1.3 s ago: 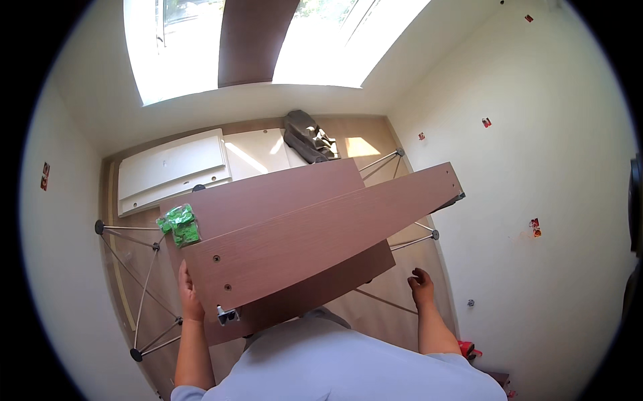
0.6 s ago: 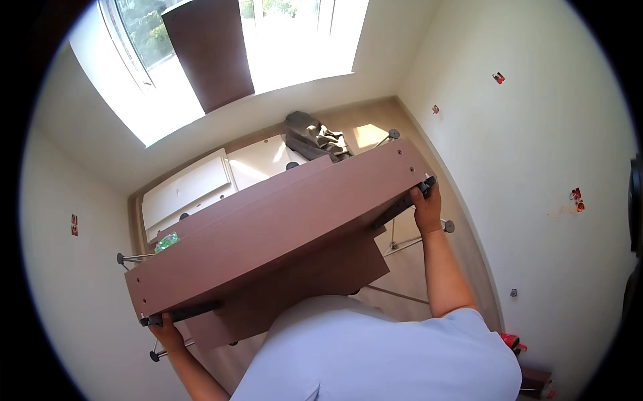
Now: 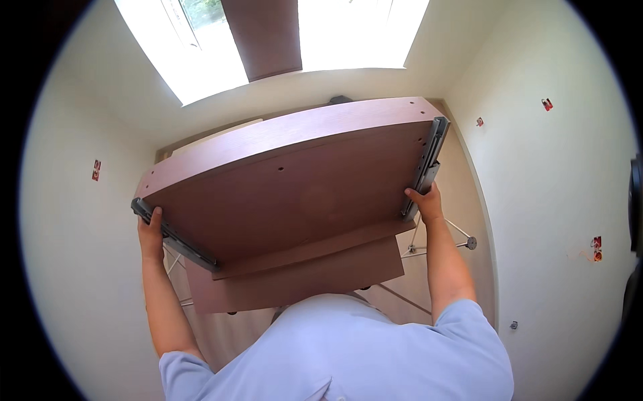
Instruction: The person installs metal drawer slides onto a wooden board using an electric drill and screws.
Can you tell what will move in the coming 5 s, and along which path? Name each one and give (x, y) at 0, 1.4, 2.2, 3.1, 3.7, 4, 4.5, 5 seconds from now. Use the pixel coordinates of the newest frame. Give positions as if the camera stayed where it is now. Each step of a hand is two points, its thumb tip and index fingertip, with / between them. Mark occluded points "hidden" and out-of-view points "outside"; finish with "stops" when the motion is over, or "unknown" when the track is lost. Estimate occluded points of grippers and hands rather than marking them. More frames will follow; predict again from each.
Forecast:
brown wooden drawer: (299, 190) (295, 231) (296, 235) (292, 222) stops
metal drawer slide: (173, 238) (186, 247) (193, 247) (191, 240) (190, 234) stops
metal drawer slide: (426, 168) (394, 195) (386, 204) (393, 190) (397, 191) (398, 190) (395, 183) (392, 174)
left hand: (158, 210)/(153, 202) (189, 251)/(187, 245) (194, 247)/(193, 244) (200, 236)/(188, 232) (392, 235)/(408, 225) (399, 232)/(416, 227) (398, 229)/(415, 225) (392, 232)/(409, 226)
right hand: (406, 190)/(419, 177) (383, 223)/(389, 217) (375, 225)/(382, 220) (397, 205)/(396, 207) (416, 213)/(408, 217) (417, 210)/(410, 215) (412, 188)/(408, 190) (406, 165)/(403, 169)

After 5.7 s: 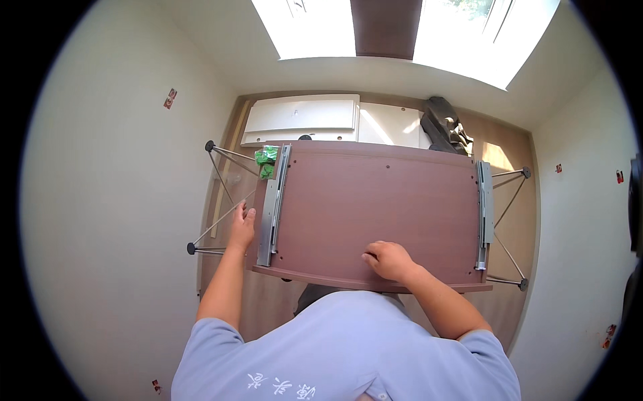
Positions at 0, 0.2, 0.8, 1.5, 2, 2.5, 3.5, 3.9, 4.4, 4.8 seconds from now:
metal drawer slide: (272, 206) (272, 206) (278, 204) (281, 180) stops
left hand: (253, 211)/(247, 201) (262, 213)/(258, 203) (252, 202)/(250, 190) (242, 182)/(247, 181) (253, 281)/(254, 285) (351, 383)/(348, 379) outside outside outside outside
right hand: (365, 255)/(368, 254) (278, 250)/(284, 251) (248, 241)/(253, 247) (273, 235)/(280, 239) (401, 323)/(403, 320) outside outside outside outside outside

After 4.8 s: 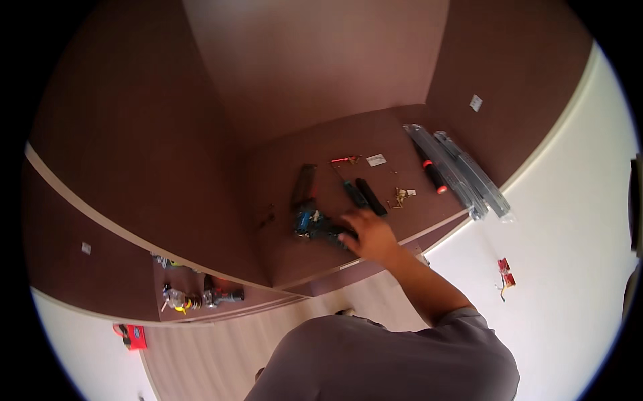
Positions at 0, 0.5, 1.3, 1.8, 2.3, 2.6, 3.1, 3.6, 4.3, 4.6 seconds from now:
blue cordless drill: (321, 226) (335, 227) (368, 379) outside outside outside hidden hidden hidden hidden
clear jar of screws: (261, 273) (261, 273) hidden hidden hidden outside hidden hidden hidden hidden
yellow jar lid: (252, 272) (252, 272) hidden hidden hidden outside hidden hidden hidden hidden
left hand: (275, 366)/(274, 366) (270, 350)/(269, 349) (259, 272)/(261, 245) outside/(359, 389) outside outside unknown
right hand: (344, 235)/(346, 211) (329, 256)/(328, 224) (332, 393)/(351, 380) outside unknown

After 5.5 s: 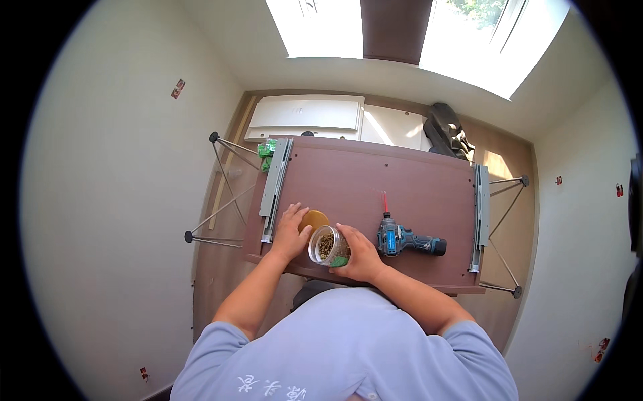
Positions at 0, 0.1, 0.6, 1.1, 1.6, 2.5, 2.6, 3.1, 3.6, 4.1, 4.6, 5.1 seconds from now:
small clear plastic bag: hidden hidden hidden (257, 145) (261, 138) (203, 229) (203, 234) (232, 248) (304, 279) (324, 294) (355, 257) (325, 288)
green plastic locking clip: hidden hidden hidden hidden hidden (182, 226) (180, 231) (207, 248) (290, 292) (317, 308) (348, 273) (314, 302)
left hand: (308, 228)/(306, 209) (291, 228)/(289, 211) (265, 228)/(265, 220) (245, 151)/(246, 152) (246, 136)/(245, 139) (174, 220)/(178, 218) (172, 219)/(177, 222) (189, 228)/(197, 239) (281, 276)/(273, 266) (305, 289)/(304, 287) (316, 327)/(310, 326) (238, 251)/(231, 240)
right hand: (333, 269)/(338, 225) (331, 268)/(336, 226) (337, 270)/(350, 231) (329, 263)/(349, 239) (285, 276)/(300, 265) (186, 228)/(197, 218) (188, 227)/(199, 218) (227, 238)/(230, 232) (295, 268)/(295, 263) (315, 279)/(316, 276) (361, 228)/(354, 237) (317, 257)/(312, 263)

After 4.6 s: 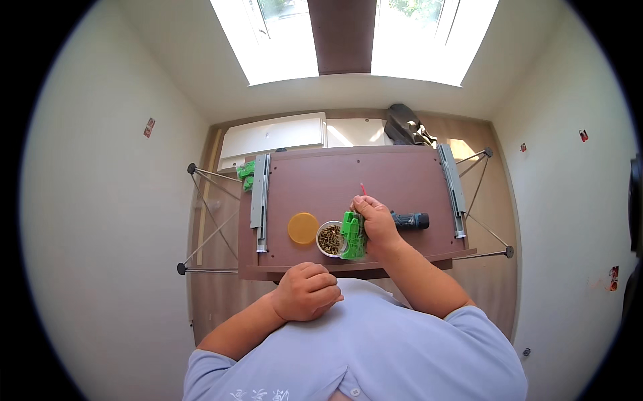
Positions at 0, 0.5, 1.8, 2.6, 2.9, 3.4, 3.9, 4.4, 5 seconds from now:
small clear plastic bag: (353, 233) (332, 265) (243, 243) (193, 219) (203, 180) hidden hidden hidden hidden
green plastic locking clip: (353, 236) (328, 269) (210, 225) (214, 230) (214, 230) (210, 228) (233, 235) (247, 235) (245, 236)
green plastic locking clip: hidden hidden (220, 228) (245, 233) stops
left hand: (335, 291)/(330, 290) (244, 249)/(235, 240) (206, 224)/(207, 224) (194, 231)/(199, 228) (223, 244)/(218, 224) (217, 240)/(213, 219) (227, 242)/(224, 213) (245, 197)/(233, 179) (249, 207)/(239, 181)
right hand: (354, 196)/(350, 205) (322, 228)/(318, 236) (241, 241)/(242, 246) (204, 238)/(210, 233) (240, 247)/(244, 244) (241, 252)/(246, 248) (235, 237)/(243, 231) (254, 244)/(257, 231) (252, 244)/(254, 234)

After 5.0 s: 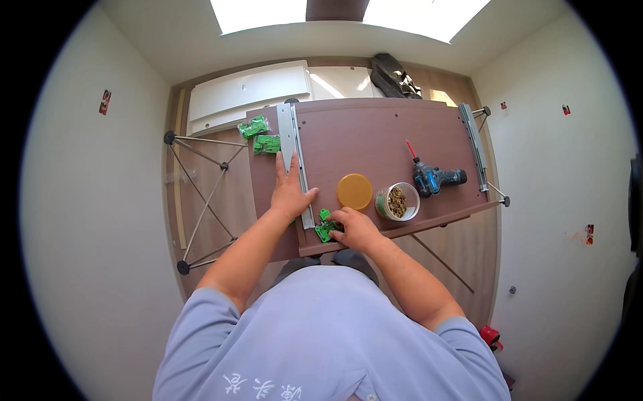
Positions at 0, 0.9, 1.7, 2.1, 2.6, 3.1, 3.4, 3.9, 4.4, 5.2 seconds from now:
left hand: (312, 184)/(290, 149) (305, 170)/(288, 140) (307, 217)/(284, 199) (313, 221)/(301, 229) (308, 207)/(301, 214) (305, 211)/(299, 215) (306, 217)/(300, 224) (310, 219)/(302, 228) (308, 212)/(300, 220) (311, 218)/(302, 228)

